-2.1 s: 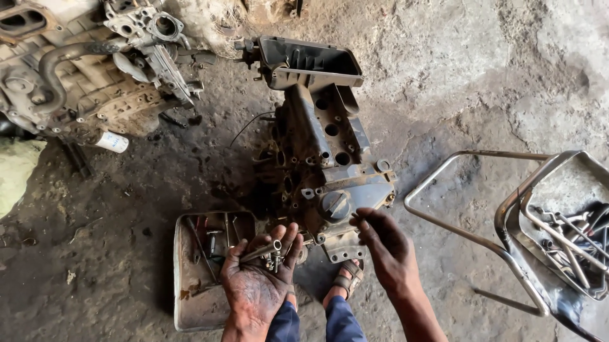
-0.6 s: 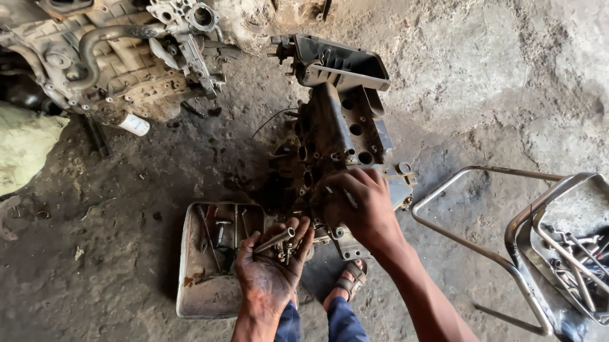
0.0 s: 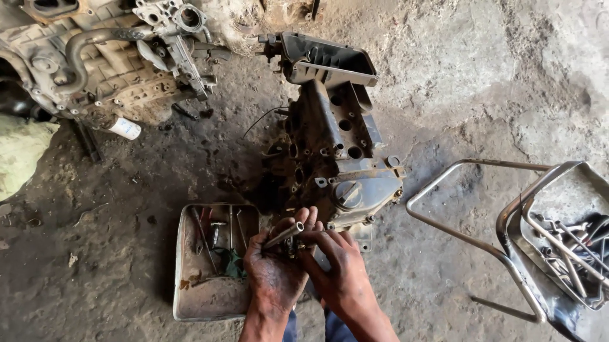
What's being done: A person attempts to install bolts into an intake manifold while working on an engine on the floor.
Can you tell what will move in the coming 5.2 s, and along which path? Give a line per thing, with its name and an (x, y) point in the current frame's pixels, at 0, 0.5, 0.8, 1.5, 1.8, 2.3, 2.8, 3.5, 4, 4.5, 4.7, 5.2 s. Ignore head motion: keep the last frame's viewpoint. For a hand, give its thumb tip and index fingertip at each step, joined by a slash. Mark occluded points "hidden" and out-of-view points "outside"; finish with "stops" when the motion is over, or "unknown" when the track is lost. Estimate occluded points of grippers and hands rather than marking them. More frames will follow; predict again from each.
L-shaped metal socket wrench: (284, 237) (273, 244) (271, 247) (276, 242) (274, 243) (270, 243) (276, 239) (284, 229) (285, 225) (279, 221) (276, 223) (265, 224)
handful of steel bolts: (291, 247) (282, 254) (281, 258) (285, 252) (281, 253) (277, 253) (283, 248) (293, 239) (296, 235) (291, 232) (288, 235) (274, 235)
left hand: (269, 230)/(293, 219) (259, 240)/(282, 230) (256, 241)/(278, 232) (260, 236)/(285, 229) (258, 237)/(282, 230) (254, 238)/(276, 231) (261, 232)/(283, 227) (270, 225)/(293, 218) (274, 221)/(297, 206) (270, 222)/(293, 202) (266, 224)/(286, 206) (250, 224)/(271, 212)
right hand: (300, 253)/(299, 239) (346, 233)/(349, 227) (337, 231)/(338, 228) (329, 231)/(334, 232) (324, 223)/(334, 227) (324, 224)/(339, 225) (327, 225)/(338, 227) (327, 225)/(338, 224) (326, 229)/(337, 234) (297, 248)/(298, 233) (295, 251)/(298, 242) (326, 154)/(320, 147)

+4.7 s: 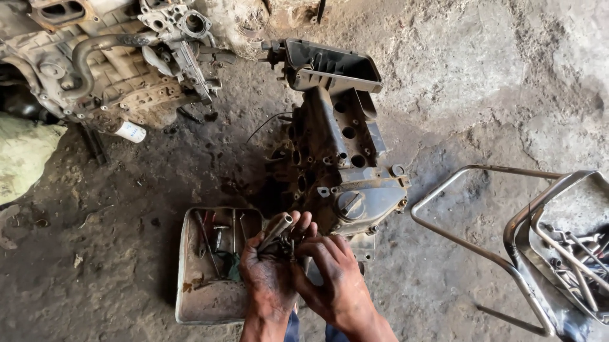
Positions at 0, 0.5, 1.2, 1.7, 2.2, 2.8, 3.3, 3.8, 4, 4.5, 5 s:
L-shaped metal socket wrench: (275, 234) (264, 235) (261, 229) (260, 227) (259, 229) (260, 226) (262, 223) (264, 220) stops
handful of steel bolts: (286, 246) (272, 245) (268, 239) (267, 236) (265, 238) (267, 235) (268, 232) (269, 229) stops
left hand: (265, 234)/(285, 217) (249, 234)/(270, 221) (246, 226)/(268, 220) (245, 223)/(267, 218) (242, 225)/(267, 217) (245, 223)/(267, 217) (246, 219)/(265, 217) (249, 216)/(267, 214) (251, 216)/(271, 212) (253, 213)/(267, 215) (251, 215)/(274, 210)
right hand: (293, 264)/(296, 255) (326, 166)/(320, 158) (313, 134)/(304, 130) (312, 127)/(306, 125) (311, 133)/(307, 121) (311, 128)/(311, 124) (311, 128)/(308, 124) (311, 136)/(305, 126) (312, 132)/(307, 124) (319, 122)/(312, 127) (307, 133)/(307, 127)

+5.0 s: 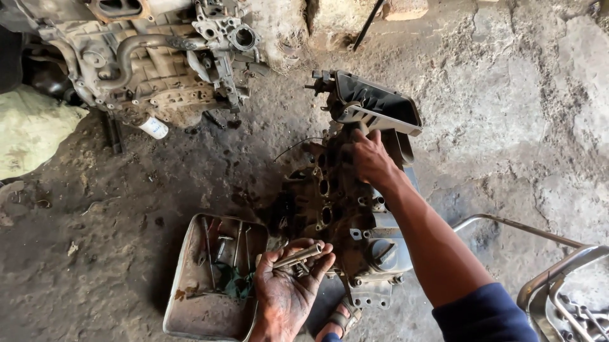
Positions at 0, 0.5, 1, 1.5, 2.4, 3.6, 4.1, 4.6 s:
L-shaped metal socket wrench: (297, 256) (301, 250) (303, 242) (306, 219) (299, 210) (422, 217) (425, 205) (423, 203)
handful of steel bolts: (301, 269) (305, 263) (307, 254) (316, 233) (306, 223) (427, 230) (432, 218) (430, 216)
steel bolt: hidden hidden hidden hidden hidden (486, 217) (426, 180) (419, 177)
left hand: (281, 250)/(307, 249) (285, 244)/(305, 246) (286, 234)/(308, 234) (293, 218)/(323, 200) (286, 209)/(316, 191) (414, 214)/(430, 199) (419, 203)/(430, 188) (414, 203)/(428, 187)
right hand: (340, 167)/(341, 160) (340, 168)/(341, 157) (335, 167)/(337, 149) (332, 234)/(329, 216) (315, 231)/(312, 208) (484, 222)/(486, 213) (422, 180)/(423, 174) (415, 180)/(414, 173)

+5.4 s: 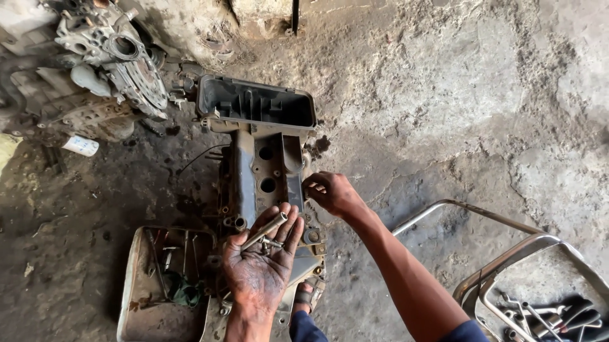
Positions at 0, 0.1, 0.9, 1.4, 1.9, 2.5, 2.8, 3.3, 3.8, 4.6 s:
L-shaped metal socket wrench: (264, 232) (265, 230) (242, 233) (242, 232) (240, 232) (241, 230) (242, 228) (243, 231) (249, 233) (263, 125)
handful of steel bolts: (270, 245) (270, 242) (245, 245) (245, 245) (244, 245) (245, 244) (246, 241) (247, 243) (250, 246) (268, 134)
left hand: (248, 232)/(276, 211) (250, 231)/(279, 209) (226, 231)/(259, 215) (225, 229)/(258, 213) (226, 230)/(256, 212) (226, 225)/(255, 212) (227, 225)/(256, 212) (226, 227)/(258, 213) (233, 227)/(267, 217) (243, 126)/(273, 96)
right hand: (307, 190)/(304, 186) (306, 189)/(305, 186) (306, 187)/(302, 186) (311, 185)/(314, 192) (306, 189)/(312, 191) (306, 186)/(312, 193) (304, 182)/(305, 188) (303, 187)/(308, 191) (301, 182)/(309, 191) (270, 136)/(270, 121)

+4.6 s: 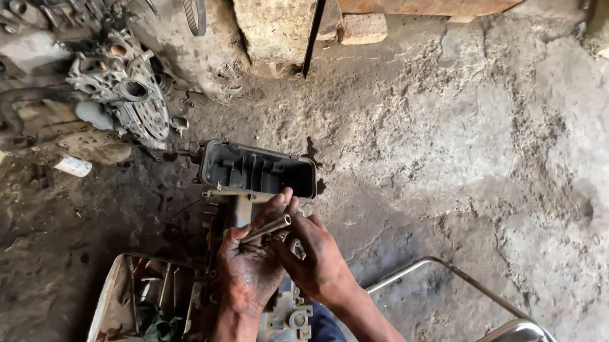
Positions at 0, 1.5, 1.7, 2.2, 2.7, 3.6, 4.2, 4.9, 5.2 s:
L-shaped metal socket wrench: (265, 230) (226, 234) (226, 234) (225, 233) (227, 234) (225, 229) (230, 213) (227, 216) (230, 208)
handful of steel bolts: (269, 240) (227, 239) (226, 239) (224, 239) (226, 241) (226, 235) (232, 219) (230, 222) (239, 211)
left hand: (245, 229)/(279, 199) (205, 230)/(232, 208) (205, 230)/(231, 209) (204, 228)/(232, 209) (205, 229)/(233, 211) (208, 225)/(233, 204) (210, 212)/(233, 190) (207, 212)/(226, 187) (214, 206)/(230, 179)
right hand: (271, 244)/(273, 229) (285, 190)/(273, 190) (291, 190)/(270, 190) (292, 192)/(284, 194) (282, 193)/(279, 193) (289, 201)/(289, 203) (290, 198)/(287, 199) (288, 201)/(290, 199) (288, 195)/(287, 194)

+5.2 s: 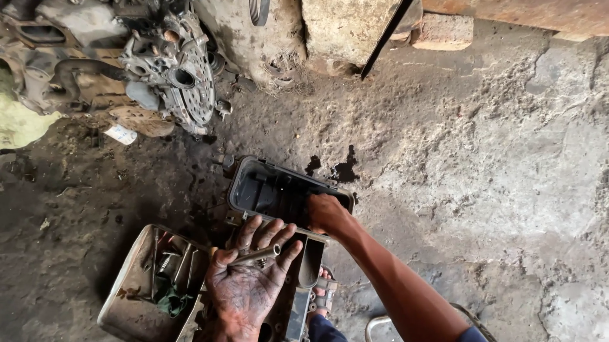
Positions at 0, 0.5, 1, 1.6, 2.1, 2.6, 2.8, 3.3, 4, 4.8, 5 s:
L-shaped metal socket wrench: (252, 257) (249, 251) (237, 254) (228, 270) (244, 257) (248, 249) (246, 249) (234, 257) (237, 295) (340, 203) (335, 208)
handful of steel bolts: (261, 263) (270, 252) hidden hidden hidden hidden hidden hidden hidden hidden hidden
steel bolt: hidden hidden (263, 253) (331, 211) hidden hidden hidden hidden hidden hidden hidden
left hand: (235, 252)/(258, 222) (231, 248)/(256, 205) (222, 254)/(244, 203) (207, 265)/(236, 224) (221, 247)/(253, 214) (226, 241)/(257, 210) (224, 241)/(256, 210) (209, 249)/(246, 219) (234, 281)/(257, 266) (342, 216)/(333, 217) (336, 216)/(329, 213)
right hand: (318, 223)/(317, 223) (288, 247)/(283, 228) (287, 258)/(261, 258) (333, 215)/(323, 213) (331, 216)/(327, 222) (328, 215)/(334, 228) (332, 213)/(336, 227) (333, 217)/(337, 229) (335, 215)/(334, 220) (336, 220)/(333, 205) (337, 217)/(333, 210)

